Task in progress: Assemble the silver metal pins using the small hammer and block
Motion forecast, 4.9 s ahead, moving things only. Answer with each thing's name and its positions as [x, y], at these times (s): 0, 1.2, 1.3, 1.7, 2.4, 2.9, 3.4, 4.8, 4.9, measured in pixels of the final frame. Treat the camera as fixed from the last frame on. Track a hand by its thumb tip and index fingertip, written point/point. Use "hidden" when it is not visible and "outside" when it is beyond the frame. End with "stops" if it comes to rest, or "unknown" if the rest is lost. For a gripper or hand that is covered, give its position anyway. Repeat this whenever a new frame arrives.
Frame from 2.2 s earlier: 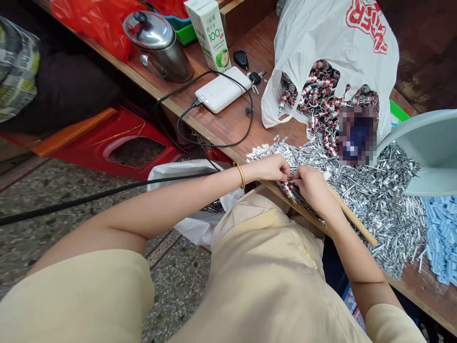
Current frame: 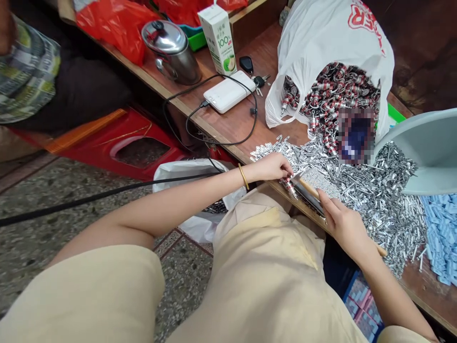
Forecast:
small hammer with wooden handle: [330, 207] [360, 211] stops
red and silver metal fitting: [289, 187] [329, 200] [322, 191] [310, 184] [307, 187] [307, 186] [313, 193] [287, 181] [287, 182]
left hand: [285, 175]/[291, 181] [315, 196]/[327, 198] [314, 188]/[322, 188] [304, 180]/[309, 181] [304, 188]/[310, 187] [307, 184]/[314, 185] [308, 194]/[313, 194] [289, 173]/[286, 178] [289, 174]/[286, 178]
right hand: [328, 210]/[319, 192] [338, 208]/[324, 201] [361, 200]/[354, 196] [374, 198]/[370, 198] [316, 188]/[308, 190] [313, 187]/[309, 193] [320, 196]/[314, 189] [366, 196]/[363, 198] [370, 193]/[367, 195]

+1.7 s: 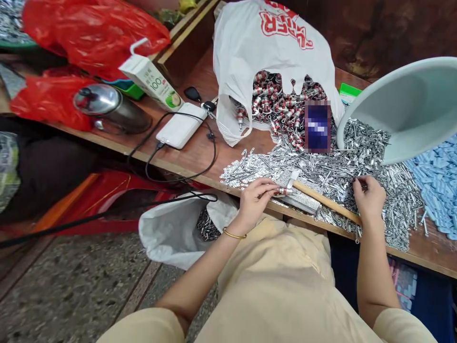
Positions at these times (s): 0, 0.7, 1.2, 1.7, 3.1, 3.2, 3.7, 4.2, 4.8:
red and silver metal fitting: [281, 191] [277, 196] [275, 196] [279, 203] [262, 194] [263, 194] [263, 197] stops
left hand: [274, 189]/[280, 188] [273, 198]/[278, 195] [272, 195]/[279, 194] [274, 205]/[280, 204] [262, 185]/[261, 190] stops
right hand: [355, 181]/[353, 181] [287, 193]/[282, 198] [282, 195]/[282, 200] [285, 204]/[279, 198] [348, 180]/[347, 183] [350, 177]/[349, 179] [269, 191]/[266, 198] [270, 188]/[265, 192] [268, 187]/[268, 193]

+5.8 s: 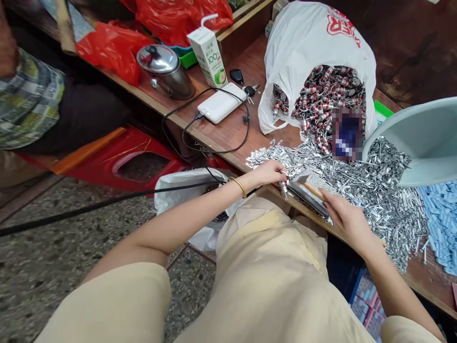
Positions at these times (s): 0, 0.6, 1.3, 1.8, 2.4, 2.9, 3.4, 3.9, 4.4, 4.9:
small hammer with wooden handle: [331, 202] [324, 206] [325, 207] [345, 215] [359, 207] stops
red and silver metal fitting: [284, 188] [284, 190] [286, 190] [276, 202] hidden hidden hidden hidden hidden hidden
red and silver metal fitting: hidden hidden hidden hidden hidden [293, 141] [289, 164] [301, 185] [303, 190] [306, 190]
left hand: [285, 180]/[286, 182] [283, 180]/[284, 184] [284, 179]/[290, 185] [273, 194]/[274, 195] [290, 170]/[293, 171] [292, 146]/[294, 141] [298, 169]/[291, 157] [297, 185]/[303, 184] [300, 191]/[305, 188] [300, 189]/[302, 191]
right hand: [328, 206]/[319, 192] [317, 208]/[309, 191] [323, 210]/[314, 192] [337, 209]/[329, 195] [363, 191]/[361, 194] [368, 199]/[364, 196] [341, 188]/[335, 181] [313, 185]/[307, 186] [310, 190]/[302, 191] [304, 193]/[303, 187]

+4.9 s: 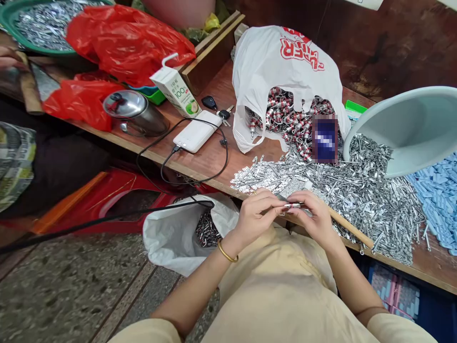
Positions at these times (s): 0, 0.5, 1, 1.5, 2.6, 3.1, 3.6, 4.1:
red and silver metal fitting: [291, 206] [290, 213] [272, 204] [290, 211] [293, 216] [294, 219] [275, 205] [271, 200]
left hand: [285, 206]/[288, 208] [285, 214]/[291, 213] [274, 197]/[271, 200] [290, 208]/[291, 210] [288, 214]/[294, 214] [287, 220]/[297, 220] [277, 199]/[273, 199] [278, 193]/[271, 197]
right hand: [290, 209]/[288, 203] [292, 216]/[293, 216] [358, 192]/[354, 194] [297, 216]/[293, 209] [302, 223]/[294, 214] [299, 222]/[295, 219] [343, 196]/[337, 197] [350, 196]/[346, 196]

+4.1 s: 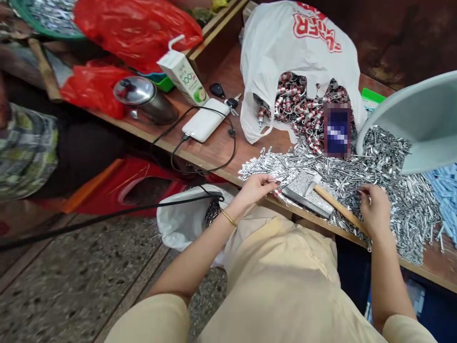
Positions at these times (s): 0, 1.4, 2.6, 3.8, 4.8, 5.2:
small hammer with wooden handle: [339, 207] hidden hidden [335, 200] [324, 213] [325, 211]
right hand: [359, 191]/[355, 190] [295, 187]/[286, 192] [290, 184]/[285, 180] [336, 206]/[336, 202] [321, 215]/[304, 196] [321, 214]/[304, 195]

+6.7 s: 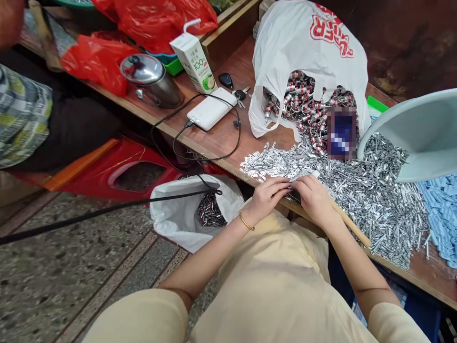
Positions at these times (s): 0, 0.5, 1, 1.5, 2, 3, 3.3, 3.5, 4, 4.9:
red and silver metal fitting: [291, 188] [291, 191] [289, 190] [294, 195] [304, 201] [278, 187] [281, 190] stops
silver metal pin: hidden hidden hidden hidden hidden [353, 190] [317, 187] [310, 188] [285, 184] [286, 182]
left hand: [287, 191]/[292, 187] [286, 193]/[292, 191] [281, 190]/[285, 186] [284, 195]/[293, 196] [288, 200]/[301, 203] [284, 184]/[278, 185] [285, 185]/[280, 185] [284, 185]/[280, 184] [281, 185]/[281, 184] [279, 184]/[281, 185]
right hand: [299, 188]/[288, 189] [299, 189]/[286, 190] [292, 190]/[291, 186] [297, 198]/[293, 193] [303, 206]/[303, 203] [351, 189]/[348, 190] [316, 187]/[311, 187] [310, 189]/[308, 190] [285, 184]/[287, 185] [291, 181]/[287, 185]

